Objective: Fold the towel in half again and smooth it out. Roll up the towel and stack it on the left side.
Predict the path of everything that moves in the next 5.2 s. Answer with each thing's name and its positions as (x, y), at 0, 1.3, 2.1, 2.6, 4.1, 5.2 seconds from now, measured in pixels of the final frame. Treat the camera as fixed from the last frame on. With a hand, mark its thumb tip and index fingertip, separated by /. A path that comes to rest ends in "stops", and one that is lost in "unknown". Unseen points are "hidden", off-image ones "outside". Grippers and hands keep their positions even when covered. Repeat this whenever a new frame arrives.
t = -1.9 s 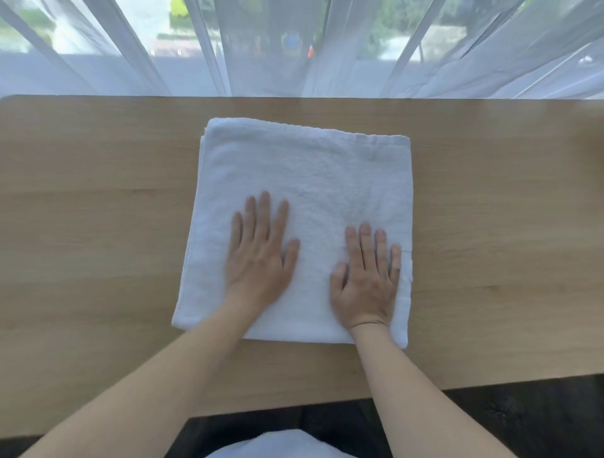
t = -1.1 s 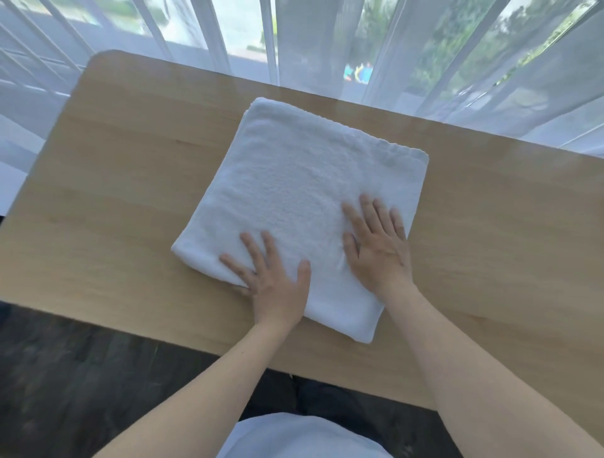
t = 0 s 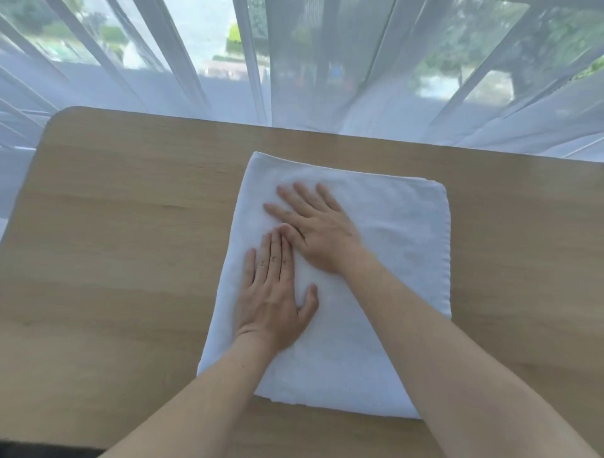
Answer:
white bath towel with embossed lettering: (335, 288) (334, 279) (328, 308) (326, 306) (338, 229) (330, 234)
left hand: (308, 284)/(279, 239) (291, 266)/(291, 223) (240, 418)/(257, 376) (224, 414)/(243, 375) (243, 204)/(240, 204) (226, 193)/(230, 202)
right hand: (285, 223)/(273, 197) (363, 311)/(382, 278) (331, 368)/(338, 321) (324, 426)/(325, 355) (443, 175)/(428, 198) (425, 228)/(417, 231)

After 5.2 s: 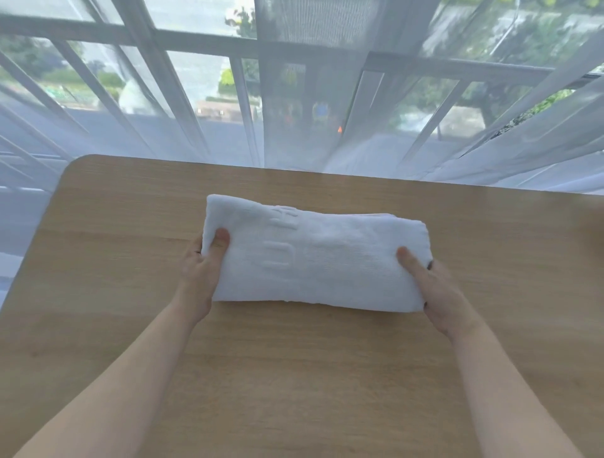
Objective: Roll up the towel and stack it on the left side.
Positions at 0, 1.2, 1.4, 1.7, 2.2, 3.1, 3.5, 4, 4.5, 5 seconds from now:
white bath towel with embossed lettering: (316, 257) (312, 258) (311, 257) (315, 257) (309, 263) (147, 196) (147, 194) (133, 189) (139, 193) (134, 191)
left hand: (226, 226)/(230, 233) (308, 232)/(311, 214) (281, 221)/(274, 201) (262, 208)/(242, 195) (219, 220)/(216, 253) (54, 151)/(36, 184) (71, 157)/(80, 145) (102, 169)/(112, 146) (112, 169)/(119, 146) (79, 171)/(82, 147)
right hand: (394, 249)/(390, 252) (317, 234)/(319, 213) (352, 232)/(358, 210) (382, 229)/(390, 211) (386, 228)/(385, 246) (221, 161)/(244, 176) (221, 158)/(240, 173) (117, 182)/(145, 155) (165, 174)/(190, 152) (161, 181)/(187, 159)

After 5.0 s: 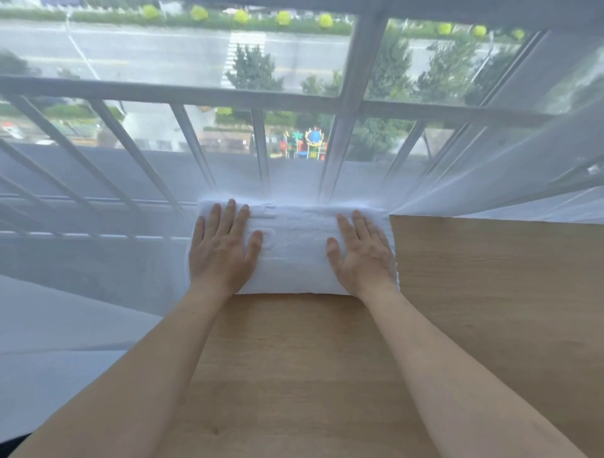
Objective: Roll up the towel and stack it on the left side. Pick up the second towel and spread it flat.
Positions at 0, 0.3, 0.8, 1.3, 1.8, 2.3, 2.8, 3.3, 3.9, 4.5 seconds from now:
white bath towel with embossed lettering: (293, 248) (306, 253) stops
left hand: (255, 233)/(242, 207) (329, 242)/(309, 222) outside outside outside outside outside outside outside outside
right hand: (332, 239)/(343, 215) (366, 240)/(379, 208) outside outside outside outside outside outside outside outside

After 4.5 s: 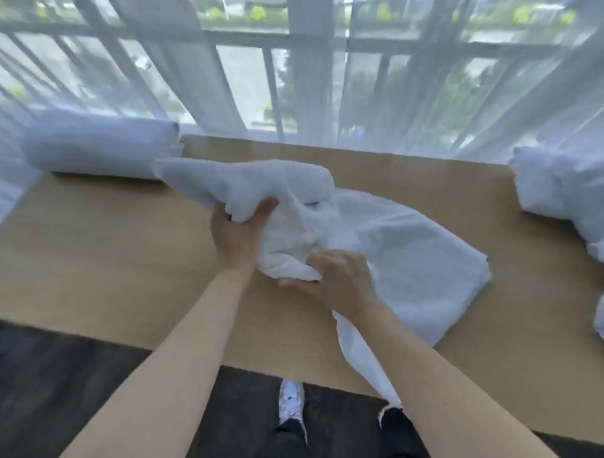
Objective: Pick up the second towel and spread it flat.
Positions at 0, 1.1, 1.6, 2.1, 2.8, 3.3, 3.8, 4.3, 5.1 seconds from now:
white bath towel with embossed lettering: (354, 241) (329, 235) (301, 237) (307, 238) (288, 234) (289, 241) (285, 238) (286, 239) (297, 247)
left hand: (282, 197)/(261, 196) (198, 240)/(200, 255) (137, 205)/(189, 208) (211, 178)/(227, 176) (192, 178)/(194, 165) (185, 161)/(192, 165) (170, 211)/(171, 216) (165, 214)/(167, 223) (141, 266)/(127, 292)
right hand: (283, 279)/(325, 283) (283, 256)/(322, 272) (226, 198)/(245, 200) (248, 242)/(281, 233) (184, 234)/(211, 211) (188, 263)/(209, 237) (197, 254)/(219, 233) (206, 257)/(227, 232) (212, 261)/(233, 237)

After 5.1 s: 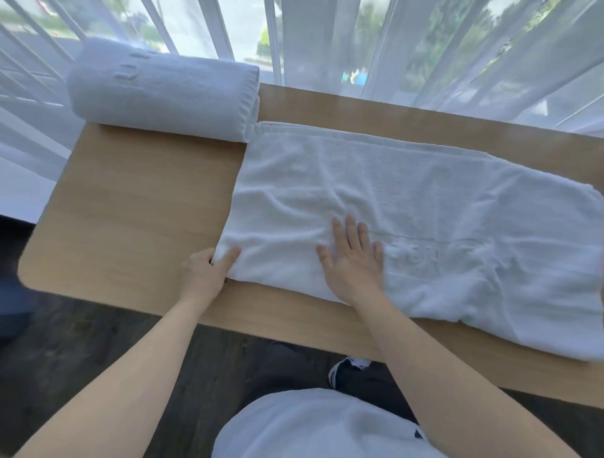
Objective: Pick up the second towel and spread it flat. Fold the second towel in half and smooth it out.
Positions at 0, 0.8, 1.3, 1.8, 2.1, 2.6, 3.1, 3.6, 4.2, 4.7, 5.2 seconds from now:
white bath towel with embossed lettering: (411, 231) (412, 228) (452, 232) (455, 236) (457, 236) (450, 234) (428, 229) (458, 243) (536, 253) (537, 261) (530, 263)
left hand: (240, 247)/(222, 274) (486, 285)/(484, 252) (493, 286)/(489, 254) (543, 253)/(534, 219) (540, 259)/(536, 227) (537, 260)/(537, 231) (535, 295)/(540, 266) (539, 189)/(534, 169) outside outside outside
right hand: (322, 245)/(338, 217) (520, 291)/(537, 268) (598, 278)/outside outside outside outside outside outside outside outside outside

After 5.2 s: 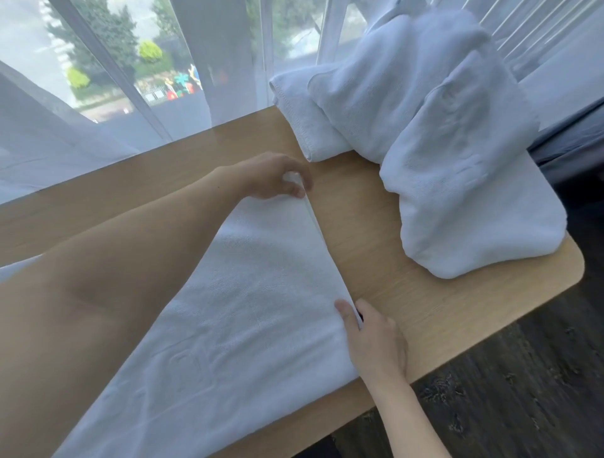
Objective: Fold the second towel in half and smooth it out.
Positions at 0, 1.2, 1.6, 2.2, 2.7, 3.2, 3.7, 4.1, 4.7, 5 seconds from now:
white bath towel with embossed lettering: (203, 330) (205, 314) (162, 325) (130, 333) (137, 331) (143, 335) (122, 346) (84, 371) (111, 367) (105, 361)
left hand: (305, 192)/(309, 185) (289, 167)/(286, 171) (240, 241)/(238, 214) (204, 285)/(181, 253) (209, 284)/(186, 251) (208, 285)/(184, 250) (196, 306)/(187, 264) (131, 385)/(110, 344) (0, 433)/outside outside
right hand: (342, 300)/(357, 332) (366, 289)/(370, 312) (335, 270)/(335, 248) (217, 258)/(213, 221) (286, 231)/(301, 199) (312, 285)/(344, 253) (255, 334)/(272, 292) (159, 365)/(173, 315) (46, 427)/(50, 377) (50, 426)/(57, 372)

